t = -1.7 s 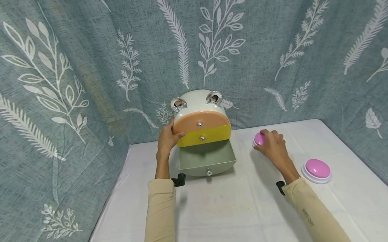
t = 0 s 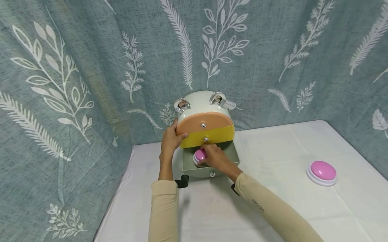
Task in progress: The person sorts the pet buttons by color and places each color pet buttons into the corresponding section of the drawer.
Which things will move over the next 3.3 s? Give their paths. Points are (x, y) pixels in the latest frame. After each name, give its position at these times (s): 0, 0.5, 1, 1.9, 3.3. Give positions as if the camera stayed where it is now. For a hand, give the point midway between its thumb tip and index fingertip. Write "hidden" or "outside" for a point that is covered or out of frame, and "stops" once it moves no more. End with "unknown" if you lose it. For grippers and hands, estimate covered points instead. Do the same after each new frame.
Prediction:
pink pet button with white base: (323, 172) (323, 172) (323, 172) (319, 171) (221, 154)
right hand: (191, 157) (196, 153) (244, 142) (302, 164) (210, 154)

